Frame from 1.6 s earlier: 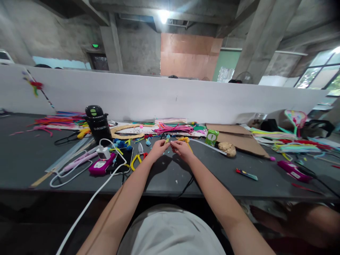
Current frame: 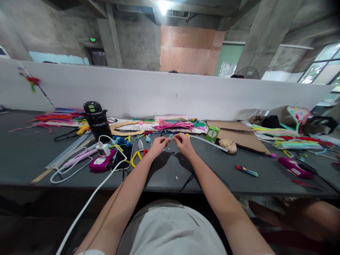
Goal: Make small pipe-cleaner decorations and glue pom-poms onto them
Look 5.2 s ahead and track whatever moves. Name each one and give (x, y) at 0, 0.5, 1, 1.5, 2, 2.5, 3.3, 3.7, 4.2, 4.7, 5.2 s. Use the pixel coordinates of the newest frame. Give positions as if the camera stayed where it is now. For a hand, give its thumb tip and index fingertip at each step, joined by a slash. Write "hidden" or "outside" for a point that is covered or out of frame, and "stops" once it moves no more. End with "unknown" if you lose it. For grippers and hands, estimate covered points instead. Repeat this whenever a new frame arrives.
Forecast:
left hand: (171, 139)/(169, 144) (172, 140)/(170, 144) (172, 140)/(171, 145) (172, 140)/(171, 145) (171, 139)/(170, 144) (172, 139)/(170, 144) (169, 137)/(169, 143) (166, 134)/(166, 140) stops
right hand: (174, 138)/(173, 139) (174, 138)/(173, 139) (175, 138)/(174, 139) (176, 137)/(175, 138) (174, 139)/(174, 140) (174, 138)/(174, 140) (176, 140)/(179, 146) (187, 145)/(196, 148) unknown

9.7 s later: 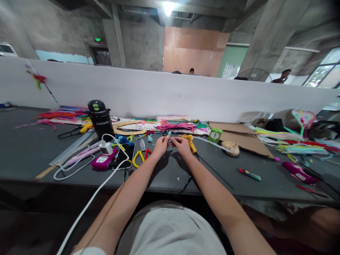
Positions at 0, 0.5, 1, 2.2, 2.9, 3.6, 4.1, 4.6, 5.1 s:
thin stick with light blue and yellow pipe-cleaner decoration: (169, 135) (171, 136) (171, 136) (172, 136) (172, 137) (174, 140) stops
left hand: (170, 135)/(169, 142) (173, 136)/(171, 143) (173, 136)/(170, 143) (174, 137)/(170, 144) (174, 137)/(171, 144) (176, 140)/(171, 146) stops
right hand: (171, 139)/(170, 140) (173, 137)/(172, 139) (172, 138)/(172, 140) (172, 139)/(171, 142) (174, 140)/(174, 142) (179, 138)/(180, 139) (179, 138)/(180, 139) (180, 137)/(180, 138) (178, 139)/(177, 137)

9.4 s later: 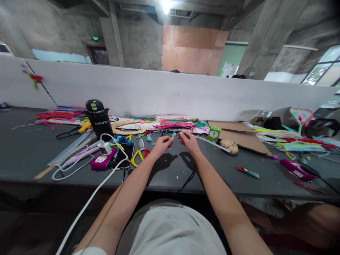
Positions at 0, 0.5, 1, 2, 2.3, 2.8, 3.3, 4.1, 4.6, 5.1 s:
left hand: (175, 139)/(172, 144) (177, 141)/(173, 147) (177, 141)/(173, 147) (177, 141)/(173, 147) (177, 141)/(173, 146) (174, 138)/(171, 144) (171, 139)/(169, 144) (170, 138)/(169, 142) (170, 137)/(169, 141) (169, 135)/(169, 139)
right hand: (180, 133)/(178, 135) (177, 136)/(176, 138) (177, 137)/(176, 139) (176, 138)/(177, 139) (178, 135)/(177, 141) (177, 138)/(180, 144) (188, 145)/(197, 148) (183, 140)/(184, 140) stops

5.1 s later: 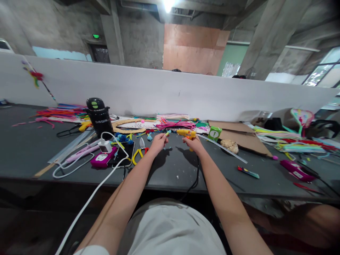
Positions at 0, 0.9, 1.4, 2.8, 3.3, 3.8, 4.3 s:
thin stick with light blue and yellow pipe-cleaner decoration: (167, 134) (166, 133) (164, 131) (170, 140) (171, 140) stops
yellow hot glue gun: (188, 133) (186, 139) (186, 140) (186, 137) stops
left hand: (169, 134)/(169, 138) (167, 134)/(168, 132) (166, 134)/(167, 133) (170, 138)/(170, 139) (172, 140)/(170, 142) stops
right hand: (183, 139)/(184, 141) (181, 145)/(185, 145) (186, 149)/(194, 153) (174, 137)/(175, 140) stops

